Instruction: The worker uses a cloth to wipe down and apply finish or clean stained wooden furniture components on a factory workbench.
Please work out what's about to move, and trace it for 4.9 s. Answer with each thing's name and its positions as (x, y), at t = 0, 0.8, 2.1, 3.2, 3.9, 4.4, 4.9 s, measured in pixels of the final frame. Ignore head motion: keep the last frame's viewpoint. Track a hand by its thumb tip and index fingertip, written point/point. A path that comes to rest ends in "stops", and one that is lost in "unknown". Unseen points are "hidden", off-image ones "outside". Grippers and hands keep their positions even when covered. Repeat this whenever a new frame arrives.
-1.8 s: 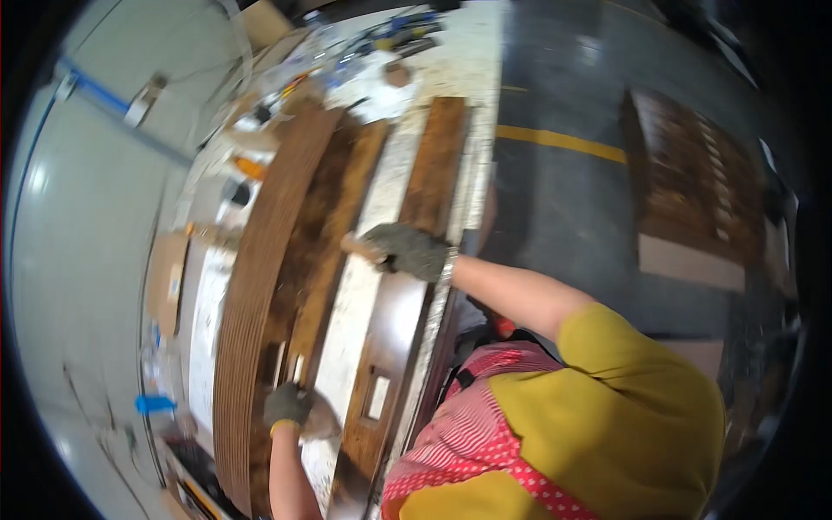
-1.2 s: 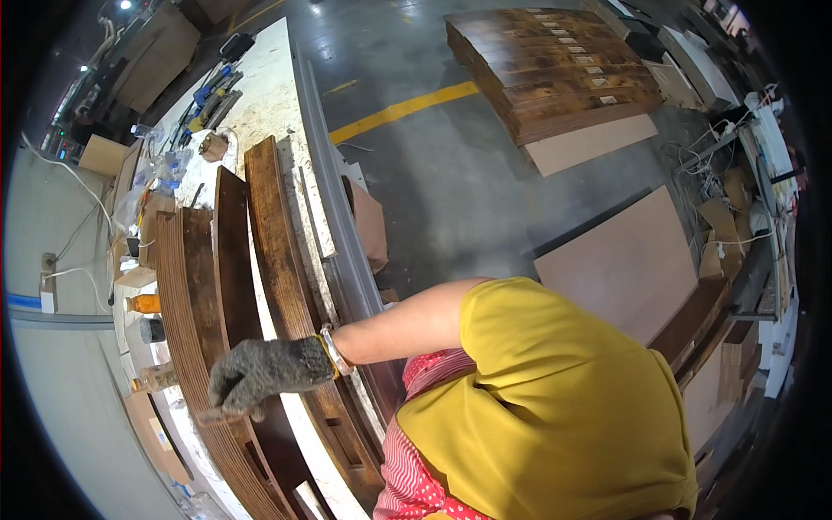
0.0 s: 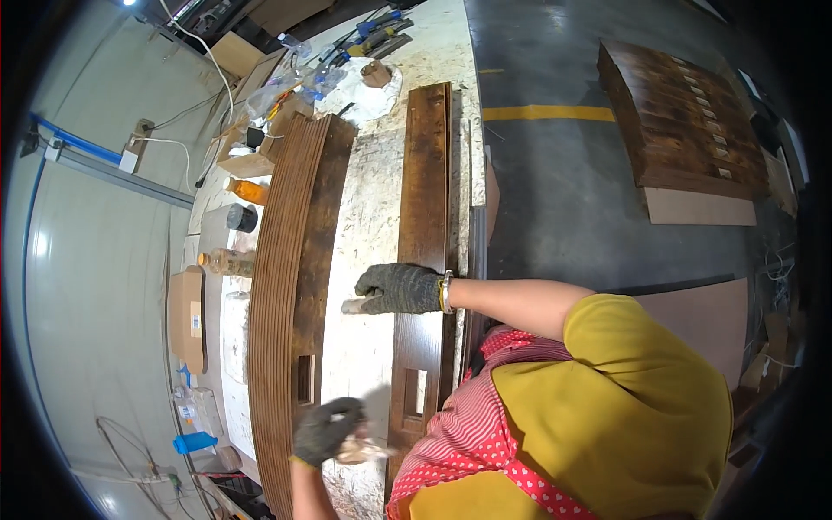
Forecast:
small sanding block: (358, 305) (379, 177) (417, 88) (454, 130) (448, 205) (453, 170) (439, 152)
stained white cloth: (361, 447) hidden (442, 387) (435, 398) (433, 392) (437, 486) (435, 486)
stained wooden plank with slot: (420, 318) (420, 318) (427, 223) (432, 226) (427, 243) (427, 276) (414, 288)
left hand: (358, 415)/(361, 406) (436, 441)/(384, 415) (425, 366)/(384, 353) (426, 370)/(394, 355) (425, 354)/(385, 346) (409, 466)/(382, 466) (405, 464)/(383, 463)
right hand: (357, 313)/(362, 296) (386, 171)/(385, 177) (424, 85)/(409, 85) (466, 126)/(446, 112) (464, 209)/(451, 201) (463, 176)/(448, 160) (449, 164)/(435, 152)

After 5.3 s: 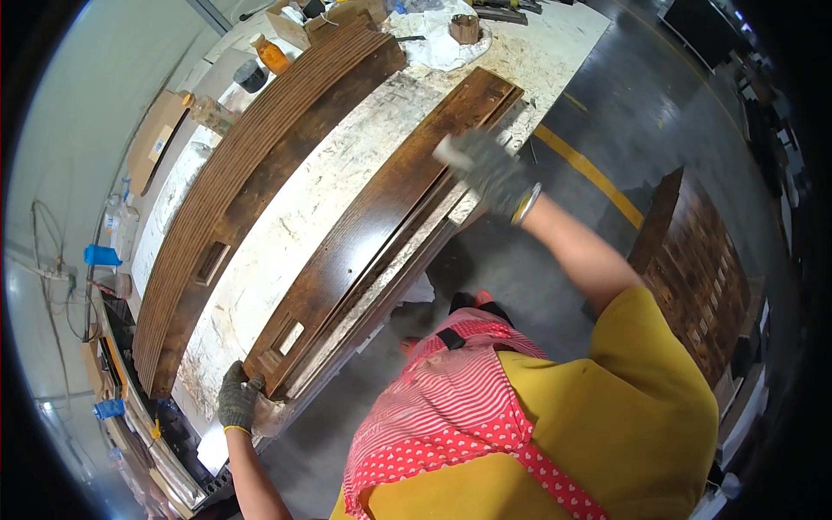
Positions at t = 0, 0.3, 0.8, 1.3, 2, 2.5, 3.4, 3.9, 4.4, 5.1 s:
small sanding block: (450, 153) (398, 219) (346, 290) (318, 323) (323, 321) (335, 288) (309, 309) (264, 388) (243, 426) (245, 398)
stained white cloth: (269, 415) (269, 416) (269, 413) (269, 414) (246, 448) (243, 447) (239, 442) (231, 454) (224, 471) (211, 478)
stained wooden plank with slot: (358, 237) (351, 247) (353, 243) (340, 257) (334, 264) (338, 259) (284, 335) (266, 357) (265, 369) (259, 375)
left hand: (257, 378)/(240, 365) (257, 377)/(239, 363) (259, 375)/(241, 362) (259, 378)/(237, 358) (229, 415)/(216, 403) (231, 412)/(220, 398) (236, 414)/(219, 395) (221, 428)/(206, 410) (217, 449)/(204, 432) (203, 459)/(191, 445)
right hand: (456, 168)/(456, 150) (413, 231)/(404, 212) (369, 282)/(355, 273) (341, 321)/(321, 309) (335, 336)/(324, 313) (343, 298)/(336, 279) (309, 315)/(311, 301) (266, 395)/(261, 381) (251, 431)/(246, 425) (253, 403)/(243, 399)

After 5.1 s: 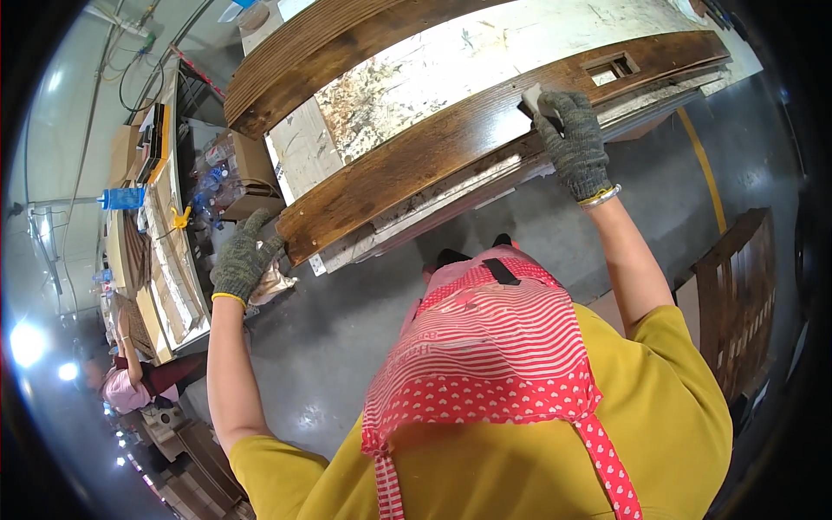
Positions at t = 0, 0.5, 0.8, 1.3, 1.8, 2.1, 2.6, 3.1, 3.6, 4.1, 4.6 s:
small sanding block: (534, 100) (483, 132) (342, 235) (304, 258) (296, 271) (318, 251) (355, 240) (443, 190) (537, 138) (611, 107) (283, 224)
stained white cloth: (272, 282) (294, 269) (294, 271) (292, 261) (292, 258) (298, 257) (303, 258) (297, 258) (295, 260) (243, 278) (273, 284)
stained wooden plank with slot: (487, 120) (458, 134) (460, 141) (451, 144) (452, 153) (454, 153) (449, 152) (455, 144) (466, 138) (476, 137) (505, 107)
left hand: (280, 240)/(266, 214) (298, 236)/(291, 206) (298, 231)/(294, 203) (297, 222)/(301, 199) (300, 219)/(308, 197) (301, 217)/(309, 196) (302, 218)/(309, 198) (299, 217)/(307, 197) (296, 220)/(303, 200) (230, 244)/(227, 230) (400, 247)/(377, 217)
right hand: (537, 114)/(535, 98) (489, 145)/(489, 133) (353, 251)/(347, 235) (318, 279)/(302, 262) (315, 290)/(293, 275) (329, 263)/(322, 251) (362, 252)/(350, 236) (450, 211)/(432, 186) (539, 156)/(530, 125) (602, 120)/(613, 101) (298, 214)/(287, 221)

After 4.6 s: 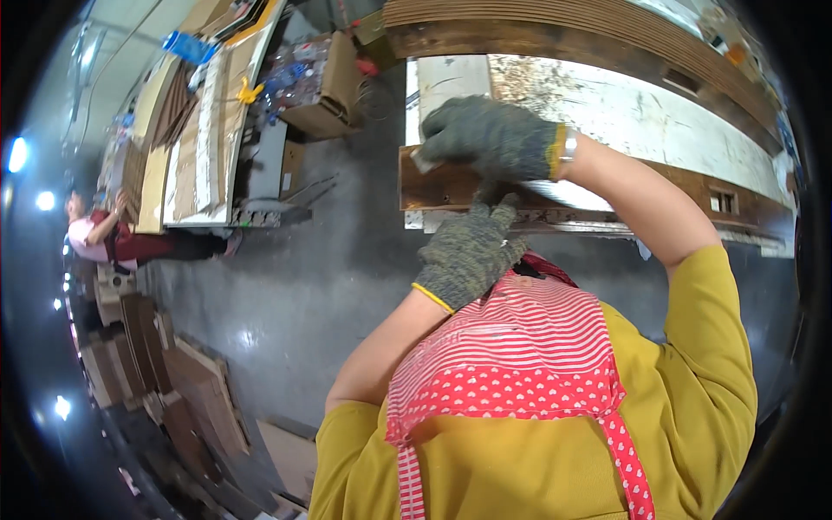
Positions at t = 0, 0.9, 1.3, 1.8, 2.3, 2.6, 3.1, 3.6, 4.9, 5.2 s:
small sanding block: (425, 159) (395, 130) (385, 199) (519, 102) (544, 111) (547, 111) (574, 121) (705, 197) (726, 219) (724, 217)
stained white cloth: (353, 212) (432, 264) (432, 261) (396, 236) (361, 211) (468, 201) (451, 190) (469, 176) (485, 187) (472, 182)
stained wooden plank with slot: (650, 182) (572, 188) (648, 176) (636, 182) (630, 181) (634, 188) (668, 189) (668, 189) (677, 194) (681, 192)
left hand: (517, 246)/(503, 205) (514, 239)/(504, 207) (514, 234)/(505, 210) (515, 206)/(504, 171) (368, 190)/(361, 166) (468, 214)/(464, 181) (461, 202)/(446, 177) (485, 173)/(467, 157) (491, 192)/(479, 169) (483, 185)/(462, 167)
right hand: (449, 159)/(432, 159) (406, 135)/(402, 130) (403, 199)/(391, 201) (540, 100)/(520, 88) (562, 116)/(549, 109) (565, 117)/(551, 107) (582, 127)/(577, 114) (706, 204)/(711, 192) (719, 222)/(726, 215) (718, 226)/(726, 216)

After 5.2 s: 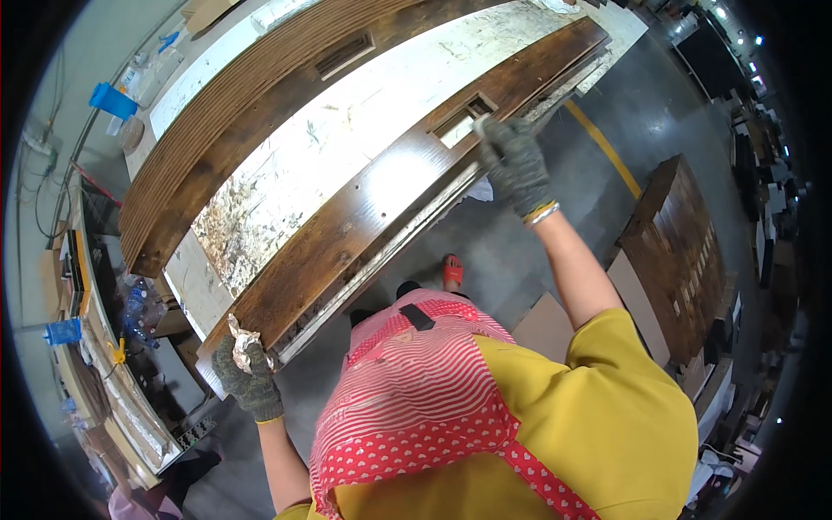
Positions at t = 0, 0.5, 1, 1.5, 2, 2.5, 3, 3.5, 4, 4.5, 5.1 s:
small sanding block: (484, 129) (487, 141) (447, 190) (464, 163) (508, 110) (520, 109) (351, 146) (331, 165) (341, 161) (332, 160) (470, 44)
stained white cloth: (243, 344) (242, 346) (244, 344) (242, 346) (240, 345) (242, 342) (263, 318) (216, 378) (266, 315) (255, 314) (274, 288)
stained wooden plank with slot: (400, 173) (406, 170) (406, 170) (404, 168) (406, 167) (413, 164) (360, 216) (328, 239) (343, 228) (342, 224) (399, 177)
left hand: (249, 342)/(232, 338) (244, 342)/(230, 341) (251, 341)/(236, 340) (247, 342)/(235, 341) (244, 344)/(225, 340) (248, 340)/(228, 335) (267, 312)/(253, 311) (204, 365)/(200, 366) (275, 316)/(255, 317) (257, 307)/(248, 311) (275, 283)/(255, 289)
right hand: (485, 143)/(485, 124) (487, 158)/(487, 140) (458, 204)/(453, 185) (477, 170)/(476, 147) (503, 124)/(505, 111) (514, 121)/(516, 108) (358, 161)/(347, 143) (335, 159)/(327, 155) (349, 174)/(336, 155) (340, 153)/(330, 151) (484, 36)/(466, 37)

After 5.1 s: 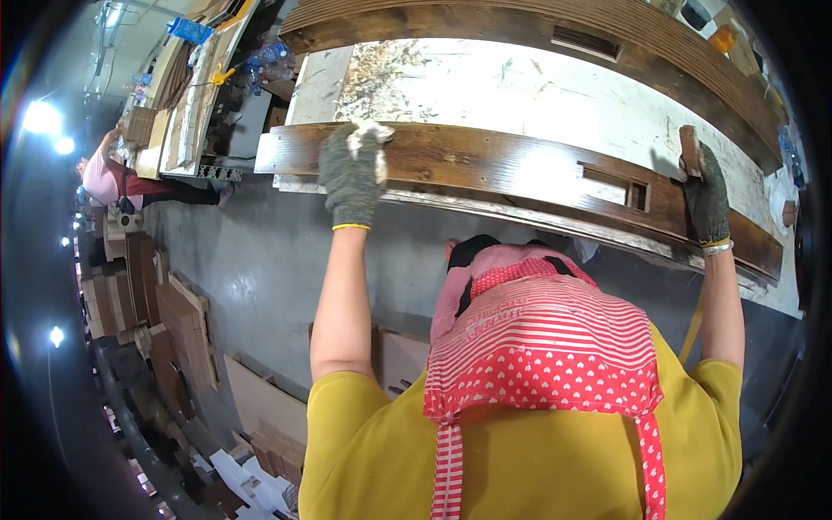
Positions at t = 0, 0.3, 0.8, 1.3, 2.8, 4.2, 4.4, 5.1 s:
small sanding block: (690, 149) (681, 148) (672, 144) (734, 189) (780, 217) (771, 210) (778, 216) (770, 208)
stained white cloth: (370, 143) (614, 204) (502, 166) (584, 177) (698, 218) (781, 294) (769, 284) (773, 290)
stained wooden plank with slot: (539, 172) (515, 164) (552, 171) (650, 200) (706, 221) (716, 228) (719, 226) (708, 224)
left hand: (374, 141)/(357, 130) (614, 218)/(609, 187) (509, 161)/(487, 144) (591, 171)/(576, 161) (703, 216)/(692, 199) (780, 299)/(781, 285) (772, 277)/(773, 252) (776, 287)/(774, 271)
right hand: (705, 157)/(693, 141) (695, 154)/(683, 139) (686, 149)/(674, 132) (746, 195)/(733, 178) (783, 224)/(780, 212) (771, 221)/(773, 205) (779, 225)/(775, 212) (769, 220)/(766, 207)

